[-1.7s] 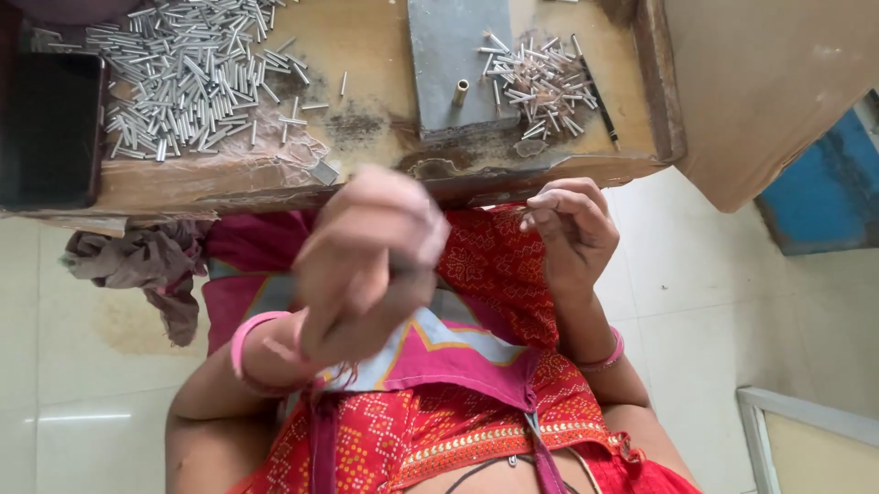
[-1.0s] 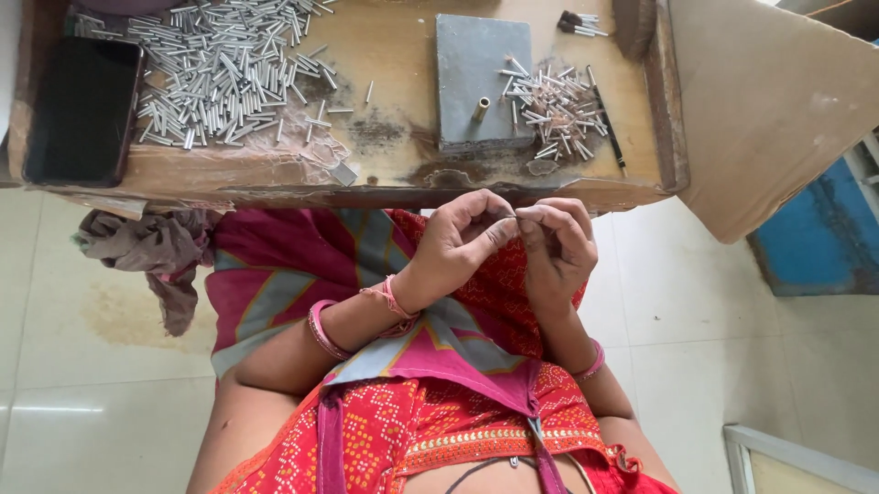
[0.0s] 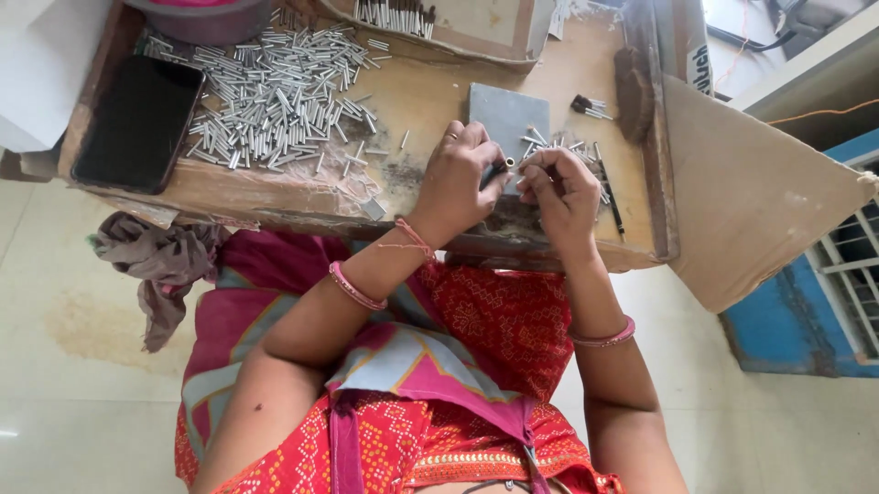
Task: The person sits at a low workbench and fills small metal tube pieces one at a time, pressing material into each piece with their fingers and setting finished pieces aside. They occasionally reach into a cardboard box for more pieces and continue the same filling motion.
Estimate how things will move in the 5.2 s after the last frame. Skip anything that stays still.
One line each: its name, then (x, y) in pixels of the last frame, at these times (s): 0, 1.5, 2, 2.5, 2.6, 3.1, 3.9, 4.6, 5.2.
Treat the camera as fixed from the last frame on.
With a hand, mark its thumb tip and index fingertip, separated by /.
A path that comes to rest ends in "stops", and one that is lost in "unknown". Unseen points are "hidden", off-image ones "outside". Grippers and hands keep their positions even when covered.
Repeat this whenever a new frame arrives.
tuft of brown bristles: (516, 170) (504, 160) stops
right hand: (532, 167)/(529, 165) (508, 176)/(516, 140) (511, 174)/(517, 138) (513, 177)/(523, 135) (514, 177)/(519, 138) (515, 175)/(522, 137) (528, 175)/(540, 151) (516, 169)/(525, 138) (509, 160)/(516, 149)

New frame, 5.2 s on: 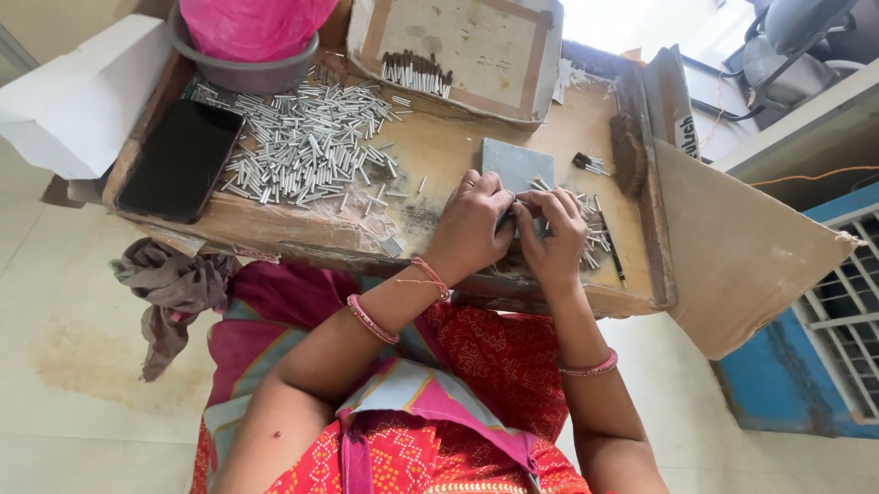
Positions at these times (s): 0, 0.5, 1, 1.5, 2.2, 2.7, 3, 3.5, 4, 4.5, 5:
tuft of brown bristles: (518, 204) (540, 245) (552, 265) (544, 278) (523, 310) (528, 308) (542, 308) (539, 321) stops
left hand: (511, 220)/(510, 203) (527, 248)/(527, 212) (547, 271)/(544, 258) (535, 284)/(535, 282) (512, 304)/(509, 305) (522, 301)/(520, 302) (535, 301)/(532, 305) (534, 312)/(527, 310) (526, 314)/(521, 313) (529, 312)/(525, 313) (534, 314)/(529, 314)
right hand: (519, 207)/(526, 197) (554, 224)/(553, 226) (573, 259)/(571, 259) (564, 283)/(564, 274) (534, 330)/(549, 309) (521, 321)/(522, 310) (528, 317)/(526, 310) (519, 322)/(518, 313) (514, 322)/(514, 313) (517, 321)/(516, 310) (514, 322)/(512, 318)

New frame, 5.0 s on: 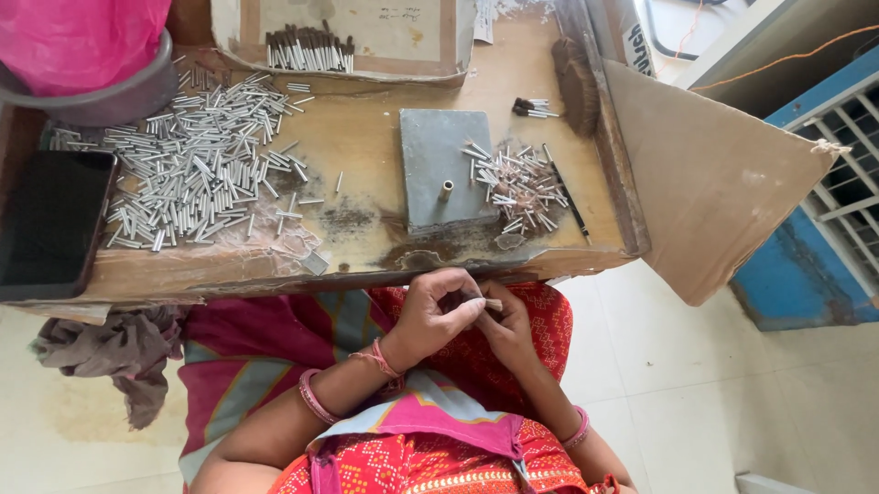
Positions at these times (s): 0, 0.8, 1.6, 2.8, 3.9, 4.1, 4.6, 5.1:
tuft of brown bristles: (493, 303) (487, 308) (486, 306) (472, 309) (517, 286) (508, 280) (468, 290) (470, 291)
left hand: (479, 303)/(474, 303) (476, 304)/(470, 304) (474, 305)/(470, 305) (468, 306)/(467, 311) (346, 210)/(337, 189) (339, 196)/(334, 186) (423, 262)/(434, 255) (457, 310)/(463, 287)
right hand: (473, 305)/(470, 301) (463, 315)/(459, 320) (487, 312)/(485, 298) (479, 311)/(480, 304) (528, 259)/(527, 256) (522, 256)/(523, 254) (486, 265)/(483, 263) (482, 287)/(477, 288)

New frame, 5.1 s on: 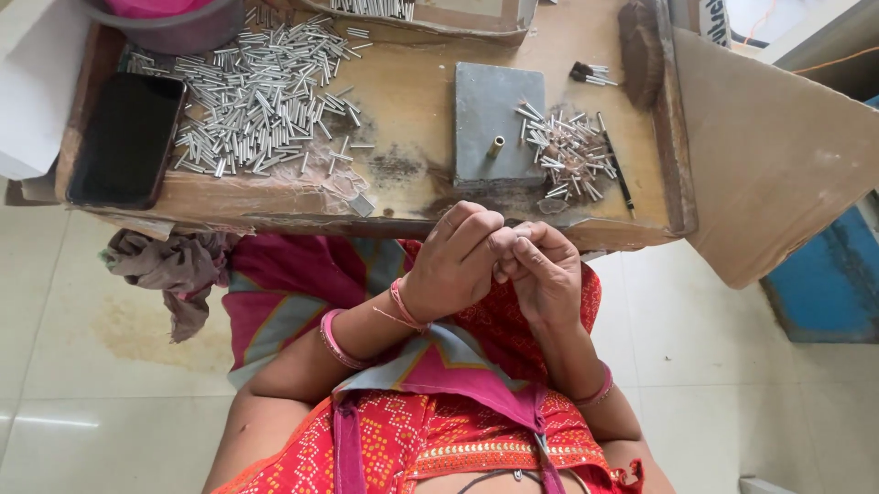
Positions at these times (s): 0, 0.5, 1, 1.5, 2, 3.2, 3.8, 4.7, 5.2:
left hand: (504, 254)/(514, 229) (526, 280)/(533, 259) (523, 275)/(531, 256) (516, 271)/(538, 246) (510, 267)/(530, 244) (510, 282)/(519, 254) (522, 303)/(529, 283) (513, 284)/(526, 258) (502, 263)/(516, 246)
right hand: (526, 239)/(521, 240) (536, 277)/(531, 261) (534, 277)/(531, 260) (532, 271)/(532, 260) (529, 268)/(527, 257) (529, 273)/(524, 262) (539, 288)/(537, 278) (530, 279)/(528, 269) (521, 267)/(518, 259)

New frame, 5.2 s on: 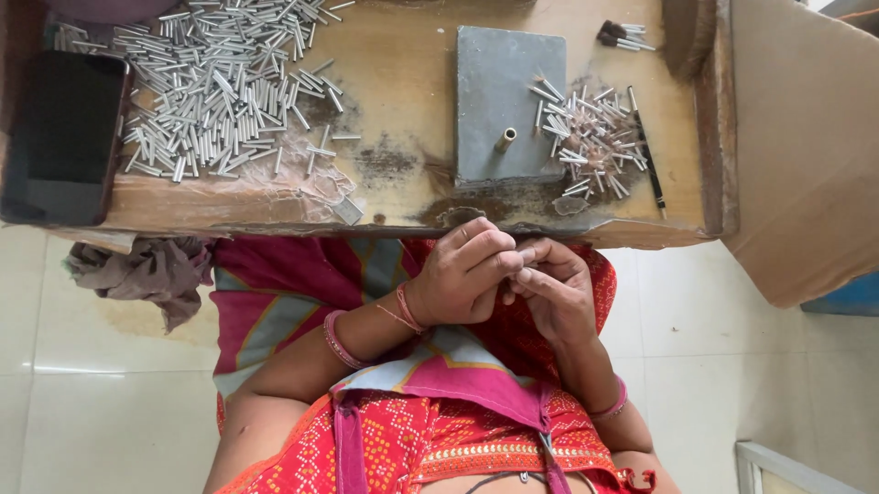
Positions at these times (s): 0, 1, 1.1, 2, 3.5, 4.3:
left hand: (507, 276)/(522, 260) (518, 273)/(530, 267) (521, 264)/(524, 258) (522, 263)/(513, 257) (532, 266)/(518, 272) (531, 263)/(517, 262)
right hand: (528, 269)/(526, 259) (550, 270)/(548, 261) (556, 271)/(555, 262) (545, 265)/(545, 263) (545, 281)/(554, 275) (534, 278)/(541, 269)

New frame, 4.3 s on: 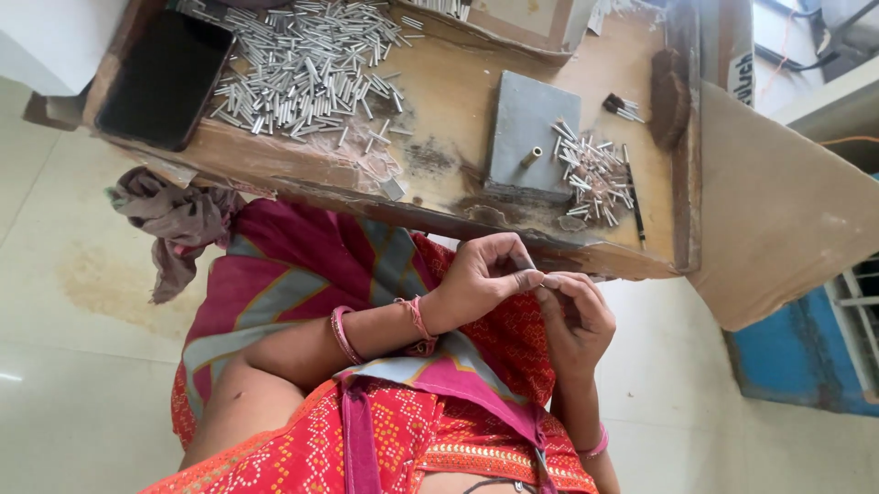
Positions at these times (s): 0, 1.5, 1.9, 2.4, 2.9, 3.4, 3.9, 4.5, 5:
right hand: (538, 289)/(545, 281) (543, 284)/(553, 280) (539, 291)/(549, 287) (544, 288)/(553, 286) (544, 279)/(550, 277) (531, 287)/(532, 282) (516, 290)/(517, 285) (523, 292)/(529, 280) (540, 293)/(546, 288)

